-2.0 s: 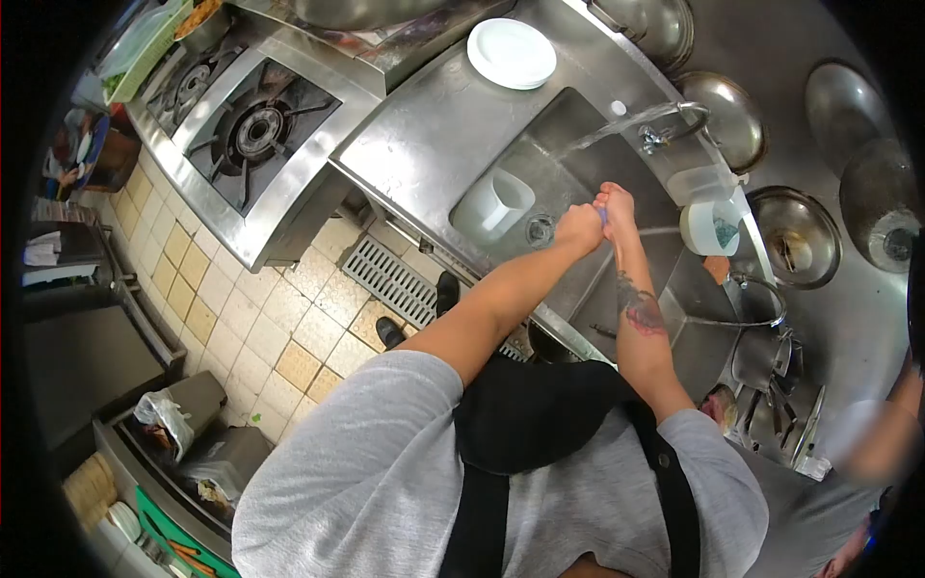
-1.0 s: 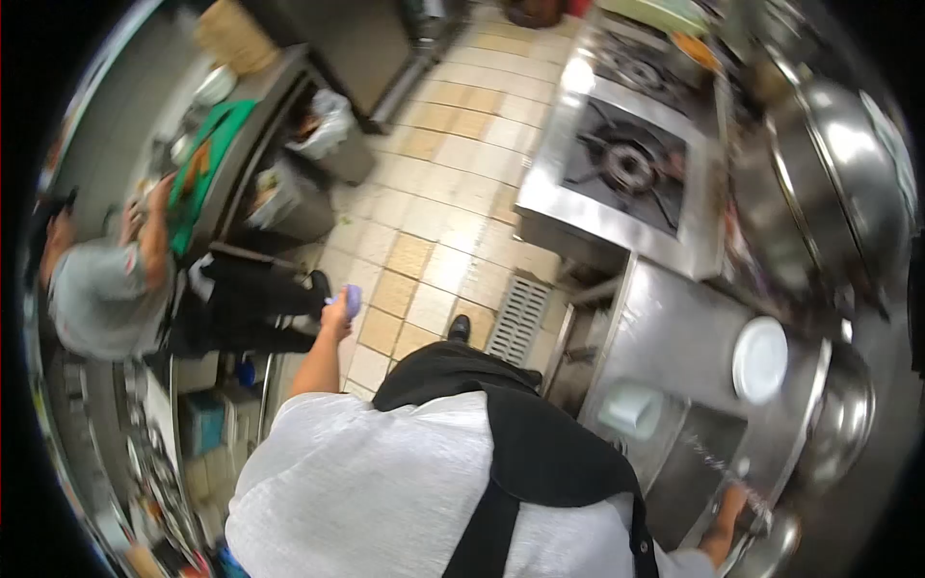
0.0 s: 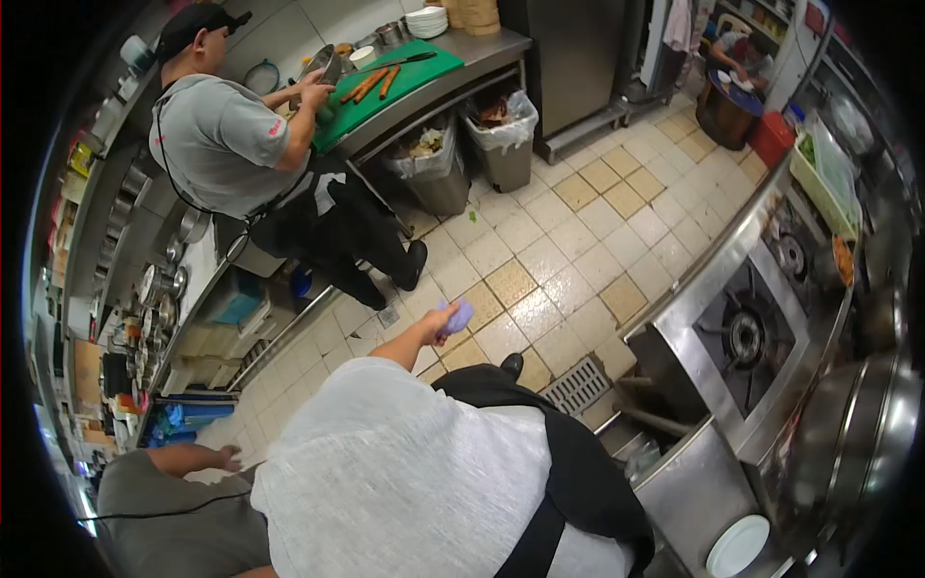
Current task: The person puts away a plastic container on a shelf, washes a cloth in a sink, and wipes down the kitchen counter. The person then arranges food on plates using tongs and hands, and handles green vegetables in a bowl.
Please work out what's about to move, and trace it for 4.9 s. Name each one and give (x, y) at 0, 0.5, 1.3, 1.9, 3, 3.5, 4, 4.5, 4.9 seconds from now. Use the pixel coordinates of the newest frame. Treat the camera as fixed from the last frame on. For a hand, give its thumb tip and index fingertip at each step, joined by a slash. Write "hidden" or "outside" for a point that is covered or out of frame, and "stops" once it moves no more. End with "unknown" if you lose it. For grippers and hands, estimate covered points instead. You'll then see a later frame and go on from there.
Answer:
purple cloth: (457, 318) (439, 284) (344, 310) (247, 379) (170, 418) (143, 405) (138, 422) (138, 447) (126, 452)
left hand: (458, 305)/(452, 324) (445, 275)/(443, 275) (361, 390)/(365, 398) (262, 401)/(256, 398) (169, 421)/(168, 412) (134, 393)/(133, 390) (133, 409)/(134, 418) (135, 450)/(139, 453) (135, 462)/(138, 464)
right hand: (638, 532)/(646, 528) (616, 346)/(626, 329) (331, 259)/(327, 261) (219, 369)/(218, 365) (155, 422)/(156, 422) (140, 399)/(145, 407) (134, 423)/(139, 426) (138, 449)/(137, 445) (122, 450)/(121, 445)

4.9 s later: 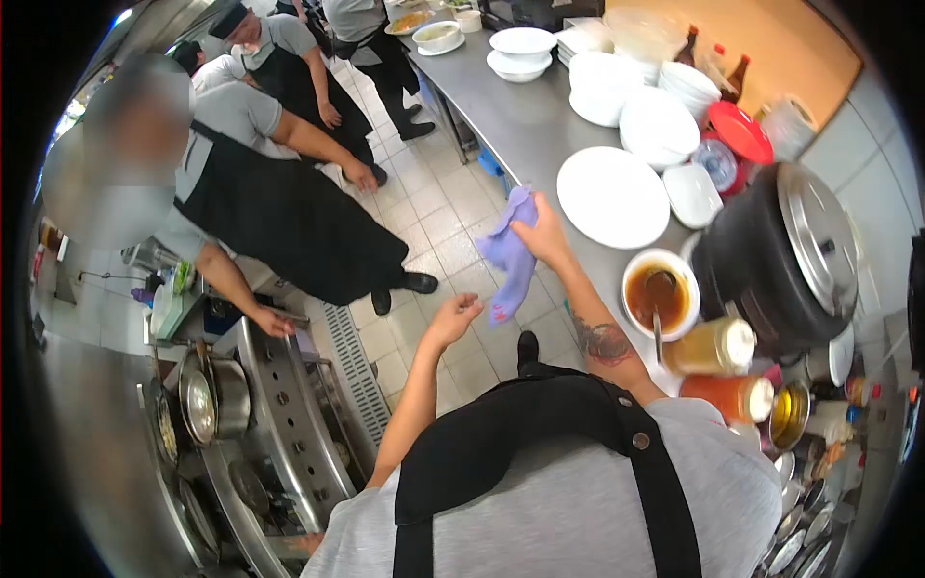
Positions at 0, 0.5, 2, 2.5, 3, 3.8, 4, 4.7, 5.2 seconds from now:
purple cloth: (510, 253) (516, 134) (482, 36) (427, 62) (443, 34) (481, 36) (440, 50) (463, 63) (478, 51)
left hand: (481, 308)/(474, 298) (409, 246)/(407, 254) (395, 62)/(399, 68) (398, 39)/(402, 43) (412, 27)/(414, 28) (408, 31)/(411, 32) (403, 36)/(406, 38) (378, 48)/(380, 51) (392, 46)/(395, 49)
right hand: (512, 219)/(529, 198) (499, 120)/(518, 107) (471, 32)/(479, 26) (422, 60)/(426, 64) (448, 23)/(456, 27) (472, 40)/(478, 32) (434, 52)/(436, 46) (469, 58)/(477, 55) (479, 50)/(485, 50)

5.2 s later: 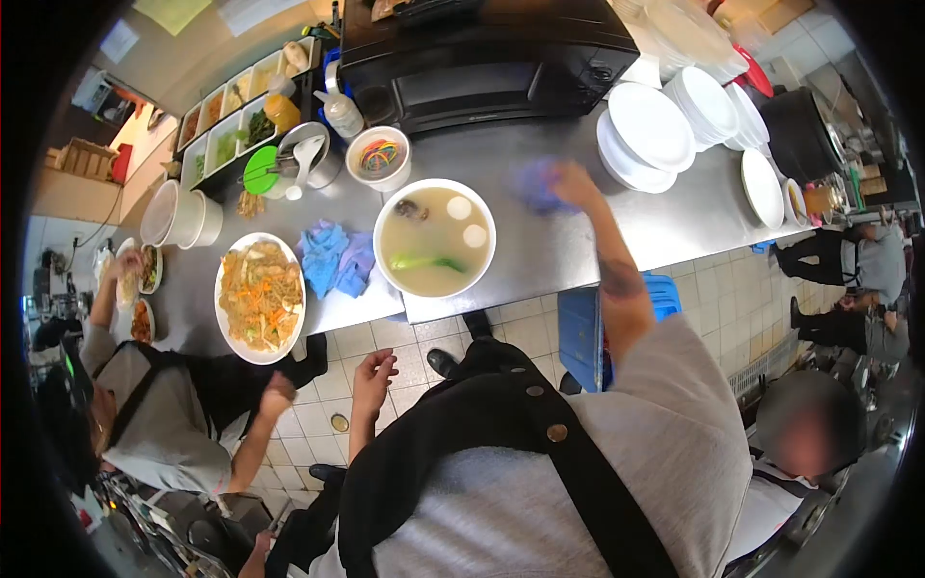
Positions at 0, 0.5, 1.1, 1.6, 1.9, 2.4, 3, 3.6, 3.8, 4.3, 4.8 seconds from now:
purple cloth: (546, 186) (590, 142) (653, 279) (556, 181) (518, 161) (487, 166) (503, 270) (510, 268) (489, 280) (188, 434) (188, 434)
left hand: (390, 358)/(390, 352) (384, 345)/(385, 339) (376, 369)/(378, 363) (377, 372)/(380, 366) (379, 331)/(387, 329) (373, 285)/(390, 282) (313, 320)/(323, 312) (255, 358)/(266, 350) (258, 358)/(266, 351) (260, 360)/(272, 357) (272, 355)/(286, 352)
right hand: (554, 183)/(551, 175) (540, 144)/(569, 122) (659, 263)/(664, 269) (541, 179)/(560, 158) (516, 184)/(510, 164) (498, 157)/(494, 136) (525, 242)/(508, 235) (548, 256)/(544, 235) (546, 245)/(537, 222) (258, 181)/(262, 168) (261, 164)/(271, 159)

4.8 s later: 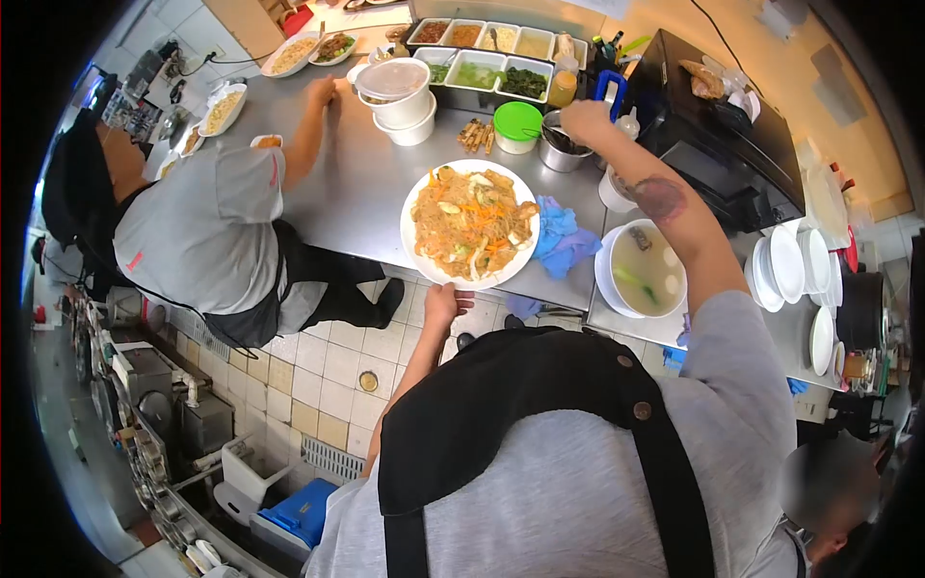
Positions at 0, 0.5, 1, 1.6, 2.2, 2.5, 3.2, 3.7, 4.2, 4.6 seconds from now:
small metal tongs: (558, 131) (547, 199) (486, 199) (527, 249) (496, 229) (498, 196) (465, 191) (463, 159) (471, 173) (447, 166)
left hand: (451, 283)/(462, 288) (449, 281)/(456, 282) (449, 281)/(457, 284) (450, 282)/(458, 284) (449, 282)/(457, 284) (450, 281)/(458, 283) (449, 282)/(458, 283) (449, 281)/(458, 282) (433, 274)/(438, 281) (440, 279)/(445, 285)
right hand: (575, 124)/(578, 125) (566, 198)/(570, 190) (518, 201)/(517, 191) (549, 251)/(557, 252) (508, 228)/(516, 223) (518, 194)/(526, 188) (488, 175)/(495, 166) (477, 142)/(491, 136) (486, 161)/(489, 158) (462, 157)/(463, 150)

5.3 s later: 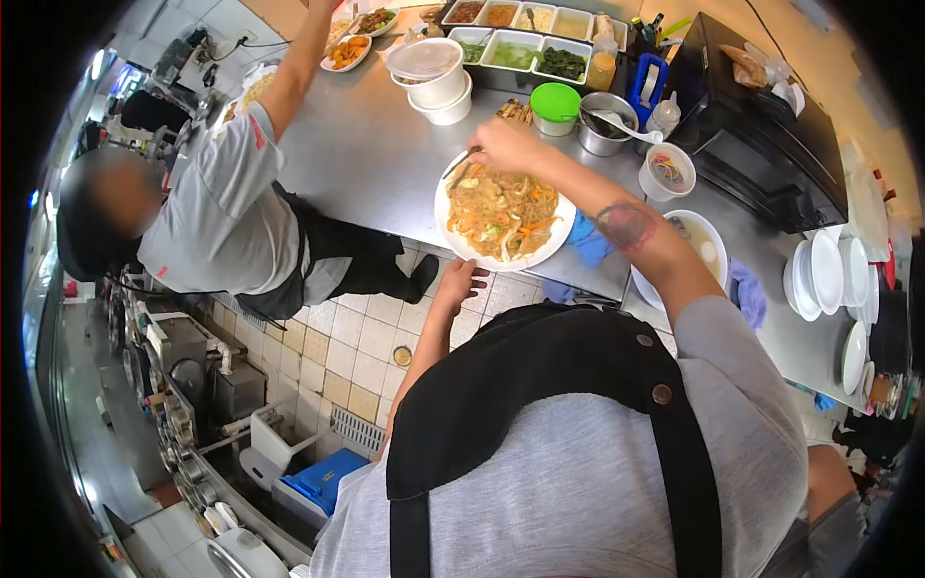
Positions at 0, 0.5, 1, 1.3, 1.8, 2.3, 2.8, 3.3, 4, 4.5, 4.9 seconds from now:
large white plate of noodles: (504, 205) (501, 206) (506, 203) (505, 204) (506, 203) (506, 205) (503, 203) (505, 201) (504, 204) (478, 207) (477, 206)
small metal tongs: (461, 168) (490, 150) (509, 136) (494, 148) (503, 147) (517, 176) (537, 232) (562, 214) (614, 125) stops
blue cloth: (585, 234) (585, 234) (585, 234) (585, 234) (585, 234) (585, 234) (585, 234) (585, 234) (589, 222) (569, 233) (549, 253)
left hand: (473, 259)/(480, 264) (472, 259)/(481, 267) (474, 262)/(481, 268) (479, 270)/(485, 275) (484, 268)/(489, 273) (482, 269)/(488, 273) (483, 268)/(490, 269) (512, 269)/(526, 270) (464, 252)/(479, 262) (495, 263)/(510, 262) (497, 259)/(505, 261)
right hand: (477, 157)/(478, 150) (508, 138)/(509, 133) (528, 131)/(533, 128) (512, 147)/(520, 141) (520, 148)/(528, 144) (541, 167)/(544, 159) (562, 228)/(564, 222) (587, 208)/(590, 205) (601, 201)/(602, 202) (563, 238)/(573, 241) (535, 231)/(546, 227)

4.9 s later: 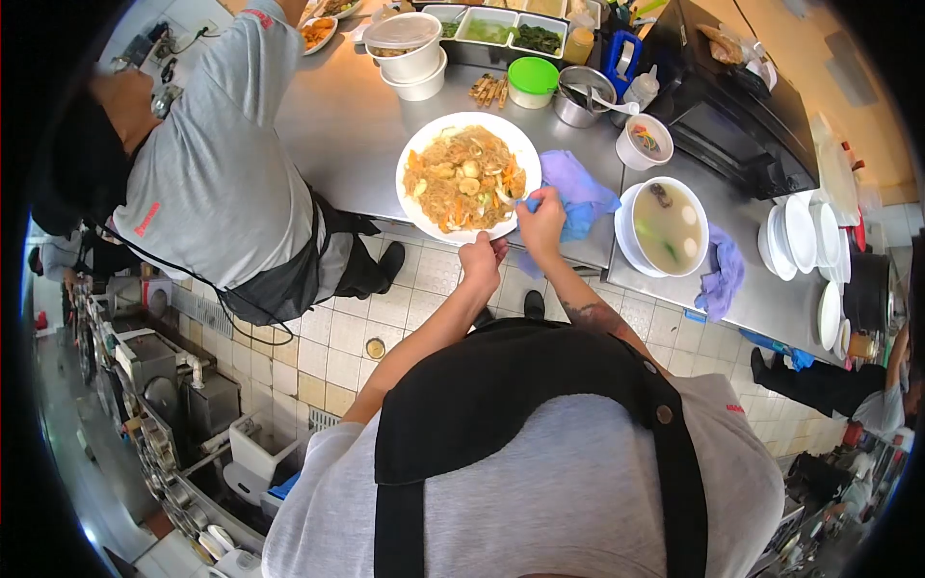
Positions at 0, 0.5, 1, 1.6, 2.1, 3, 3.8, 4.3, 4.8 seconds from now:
large white plate of noodles: (468, 176) (475, 170) (481, 159) (474, 160) (457, 158) (463, 145) (552, 166) stops
blue cloth: (556, 214) (544, 164) (549, 170) (530, 140) (507, 116) (551, 163) (554, 161) (554, 161) (585, 205)
purple and blue cloth: (578, 181) (578, 181) (578, 181) (578, 181) (578, 181) (578, 181) (578, 181) (578, 181) (659, 267)
wooden clothespin: hidden hidden hidden hidden hidden hidden (515, 107) (495, 125) (495, 125)
left hand: (485, 232)/(493, 234) (464, 228)/(470, 230) (473, 219)/(476, 222) (439, 223)/(438, 216) (403, 210)/(407, 213) (404, 188)/(410, 189) (521, 280)/(529, 283) (589, 219)/(581, 207) (600, 261)/(603, 247)
right hand: (524, 201)/(535, 196) (521, 134)/(522, 126) (543, 163)/(547, 150) (505, 126)/(507, 109) (477, 98)/(473, 84) (562, 136)/(559, 135) (537, 111)/(541, 116) (740, 268)/(728, 262) (723, 255)/(715, 250)

